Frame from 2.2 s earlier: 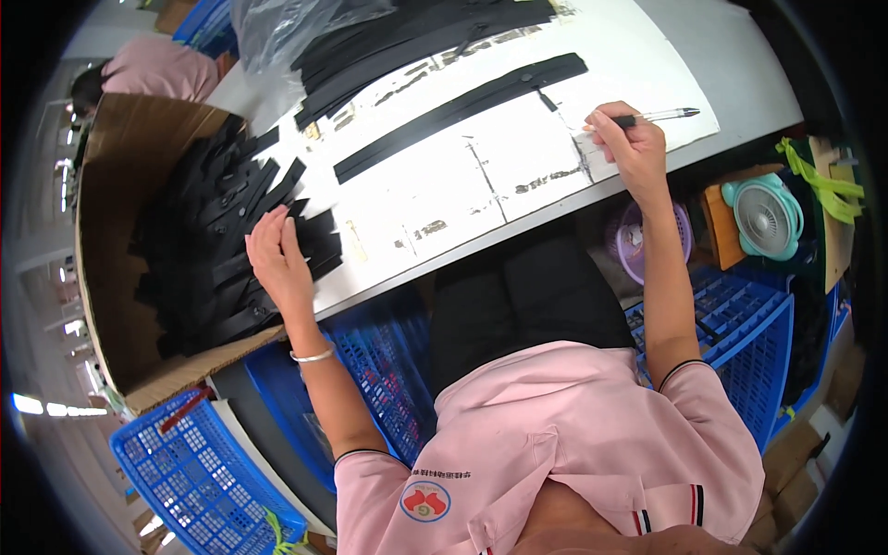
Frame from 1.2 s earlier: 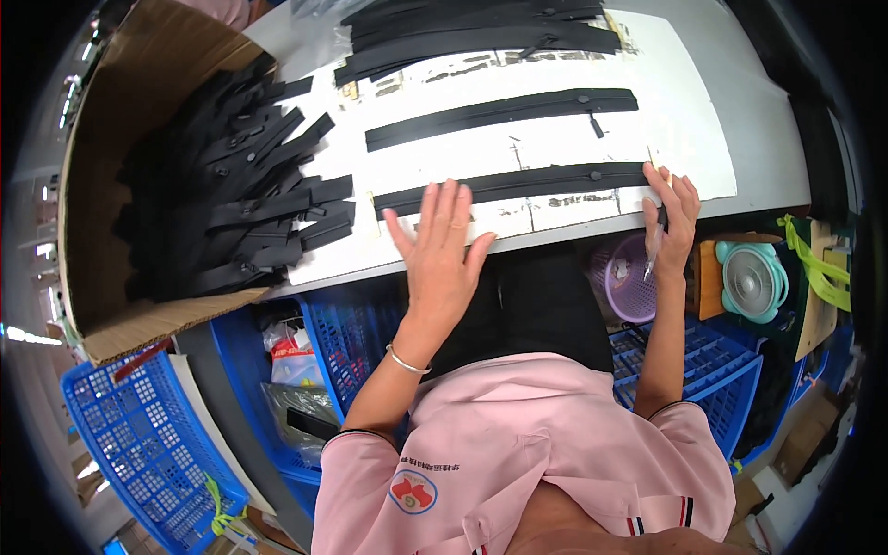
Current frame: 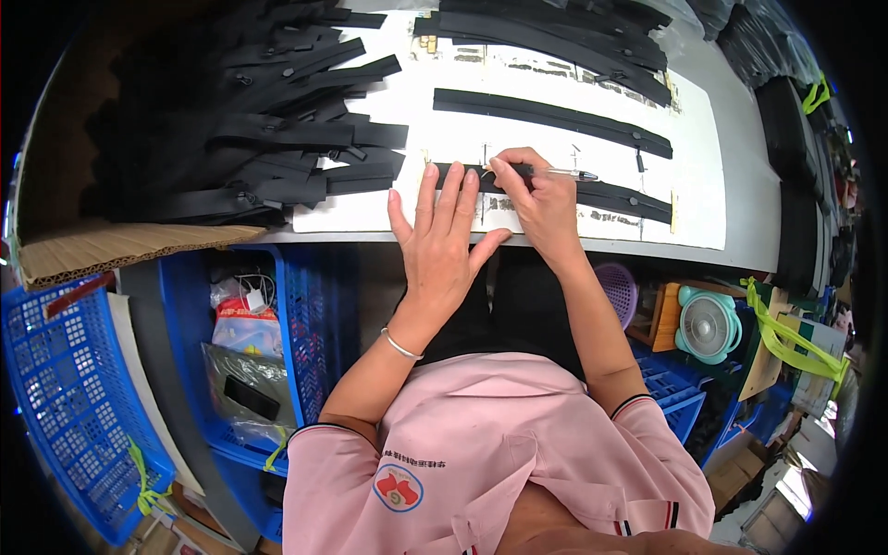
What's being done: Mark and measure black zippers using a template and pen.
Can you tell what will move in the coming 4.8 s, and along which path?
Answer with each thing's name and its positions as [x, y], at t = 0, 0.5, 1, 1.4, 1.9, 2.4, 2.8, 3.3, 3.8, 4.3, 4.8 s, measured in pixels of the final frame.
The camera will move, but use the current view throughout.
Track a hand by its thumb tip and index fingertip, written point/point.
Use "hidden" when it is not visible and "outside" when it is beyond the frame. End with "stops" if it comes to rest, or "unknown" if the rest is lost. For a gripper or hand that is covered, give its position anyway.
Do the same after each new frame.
clear pen with black grip: [541, 172] [536, 175] [636, 192] [616, 185] [616, 191] [604, 186] [682, 199] [664, 194] [660, 201] [688, 216] [686, 208]
black zipper: [558, 187] [552, 187] [547, 187] [544, 188] [547, 189] [546, 187] [548, 188] [528, 189] [529, 190] [541, 180] [541, 127]
right hand: [496, 167]/[498, 167] [494, 179]/[498, 190] [592, 171]/[583, 180] [584, 170]/[582, 177] [585, 173]/[583, 187] [578, 188]/[577, 193] [659, 183]/[649, 190] [644, 182]/[637, 191] [637, 193]/[637, 208] [665, 198]/[656, 205] [664, 191]/[655, 196]

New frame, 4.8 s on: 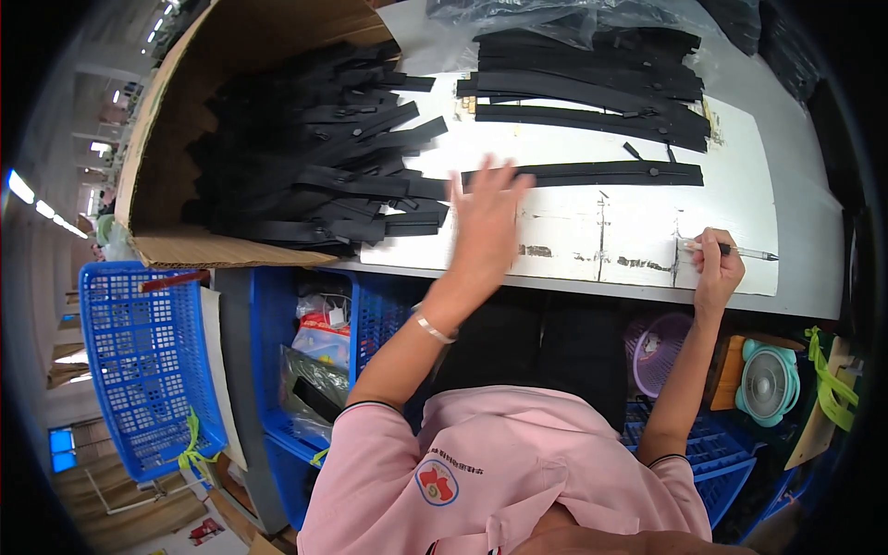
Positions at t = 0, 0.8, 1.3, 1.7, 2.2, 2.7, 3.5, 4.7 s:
clear pen with black grip: [730, 250] [675, 277] [605, 292] [638, 297] [692, 294] [685, 298] [703, 295] [569, 226]
black zipper: hidden [518, 187] [534, 185] [532, 215] [586, 225] [594, 237] [590, 236] hidden
left hand: [501, 212]/[524, 178] [609, 229]/[615, 219] [470, 174]/[452, 137] [369, 157]/[348, 136] [543, 274]/[528, 222] [507, 277]/[501, 229] [520, 277]/[500, 227] unknown
right hand: [706, 233]/[698, 239] [659, 256]/[658, 238] [593, 271]/[596, 250] [634, 271]/[621, 253] [694, 282]/[678, 256] [689, 279]/[684, 260] [694, 268]/[699, 248] [531, 226]/[531, 232]

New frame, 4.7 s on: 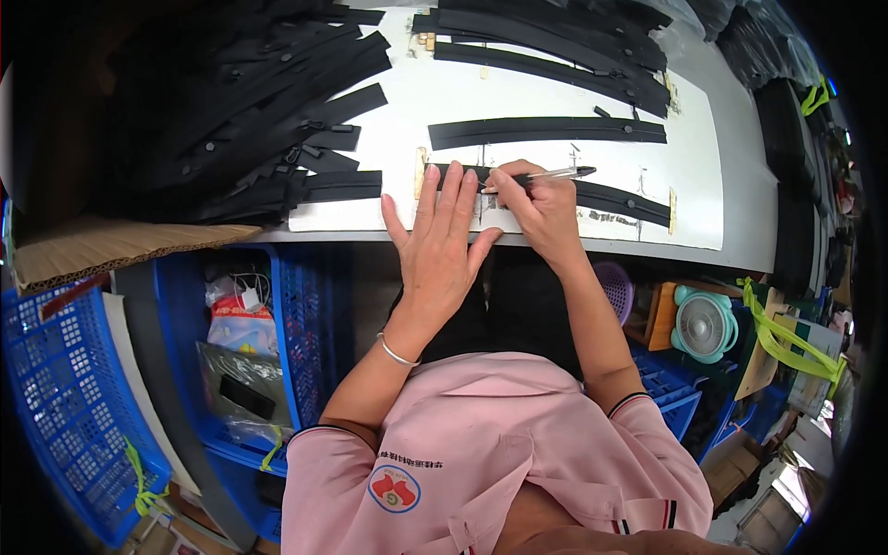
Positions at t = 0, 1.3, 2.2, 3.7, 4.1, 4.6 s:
clear pen with black grip: [538, 178] [625, 181] [610, 195] [662, 206] [662, 210] [682, 229]
black zipper: hidden [551, 190] [566, 188] stops
right hand: [496, 176]/[492, 183] [598, 170]/[593, 171] [578, 183]/[580, 198] [645, 189]/[636, 194] [643, 198]/[636, 208] [662, 209]/[648, 217]

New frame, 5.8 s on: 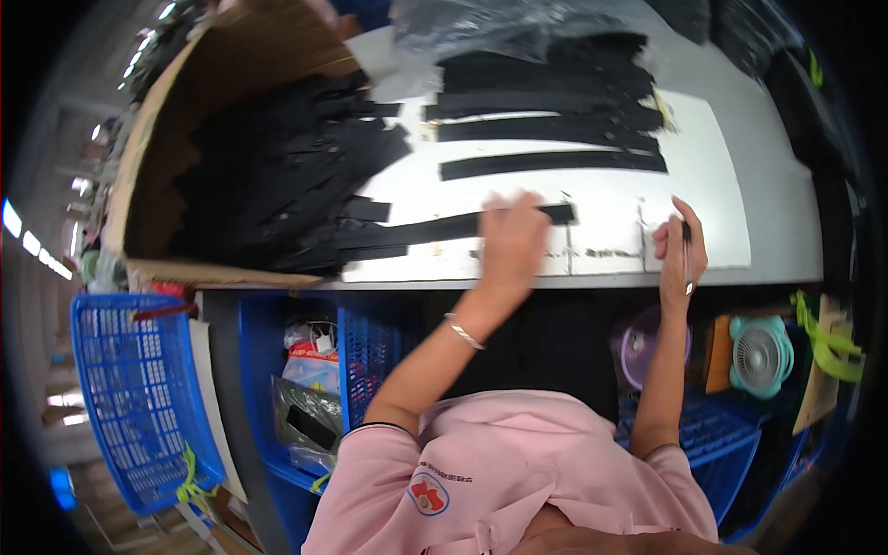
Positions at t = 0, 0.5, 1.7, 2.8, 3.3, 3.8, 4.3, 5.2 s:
clear pen with black grip: [687, 244] [605, 259] [672, 231] [673, 272] [544, 219] [545, 219] [540, 227] [623, 222]
black zipper: [451, 228] [498, 205] [576, 184] [564, 228] [564, 234] stops
left hand: [536, 226]/[536, 220] [578, 236]/[587, 214] [550, 250]/[523, 210] [504, 272]/[477, 233] [509, 278]/[480, 236] stops
right hand: [671, 221]/[669, 206] [599, 244]/[602, 218] [668, 218]/[675, 198] [670, 248]/[679, 225] [506, 219]/[500, 213] [503, 219]/[505, 217] [500, 222]/[504, 218] [584, 211]/[579, 219]

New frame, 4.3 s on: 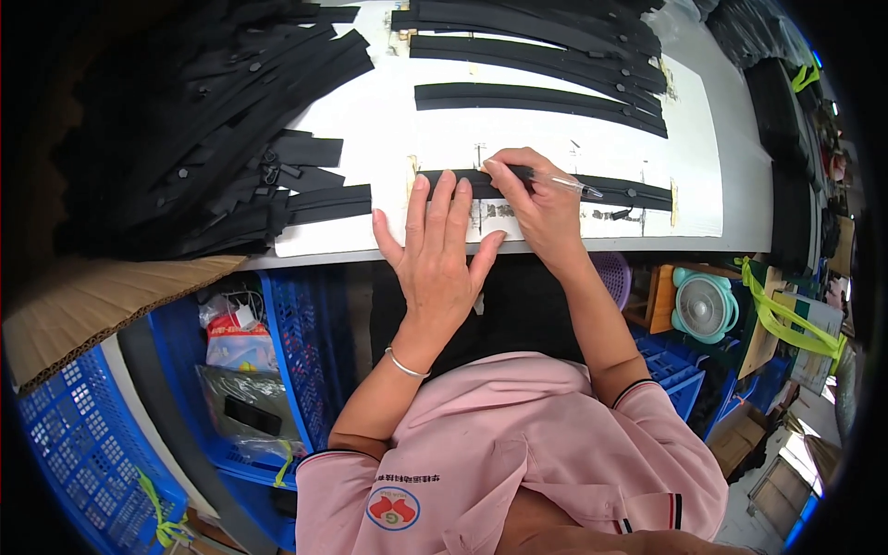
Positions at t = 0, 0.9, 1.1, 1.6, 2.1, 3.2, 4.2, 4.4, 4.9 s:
clear pen with black grip: [542, 179] [632, 185] [626, 181] [616, 182] [600, 179] [662, 185] [689, 206] [689, 205] [686, 197]
black zipper: [549, 186] [551, 187] [551, 187] [548, 185] hidden [546, 186] [553, 188] [547, 164] [552, 137]
right hand: [492, 168]/[493, 162] [591, 166]/[581, 172] [589, 165]/[582, 174] [584, 166]/[578, 177] [575, 179]/[570, 188] [640, 173]/[632, 179] [658, 189]/[649, 197] [661, 187]/[652, 190] [661, 181]/[651, 182]

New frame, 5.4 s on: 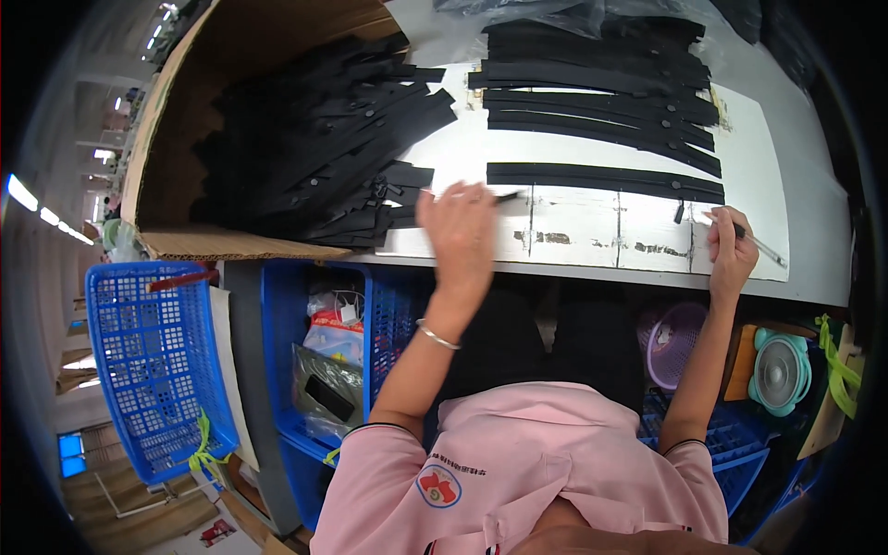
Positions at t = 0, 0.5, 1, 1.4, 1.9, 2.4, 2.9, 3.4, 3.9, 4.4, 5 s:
clear pen with black grip: [746, 237] [669, 276] [722, 287] [694, 261] [589, 209] [585, 213] [659, 220] [659, 217] [662, 226] [661, 225] [728, 230]
black zipper: [405, 216] [533, 212] [606, 222] [603, 221] [602, 223] [602, 222] [598, 221] [600, 223] stops
left hand: [492, 212]/[492, 197] [627, 265]/[629, 214] [547, 264]/[525, 214] [547, 264]/[525, 215] [553, 265]/[529, 215] [552, 265]/[530, 215] [550, 266]/[526, 217] [547, 265]/[525, 215] [606, 234]/[604, 226] [604, 233]/[602, 226] [664, 239]/[664, 232]
right hand: [722, 214]/[713, 209] [659, 258]/[663, 231] [714, 262]/[719, 241] [651, 227]/[646, 208] [549, 203]/[548, 200] [548, 212]/[548, 217] [618, 206]/[609, 214] [630, 203]/[629, 214] [629, 207]/[631, 219] [630, 219]/[633, 237] [706, 213]/[695, 224]

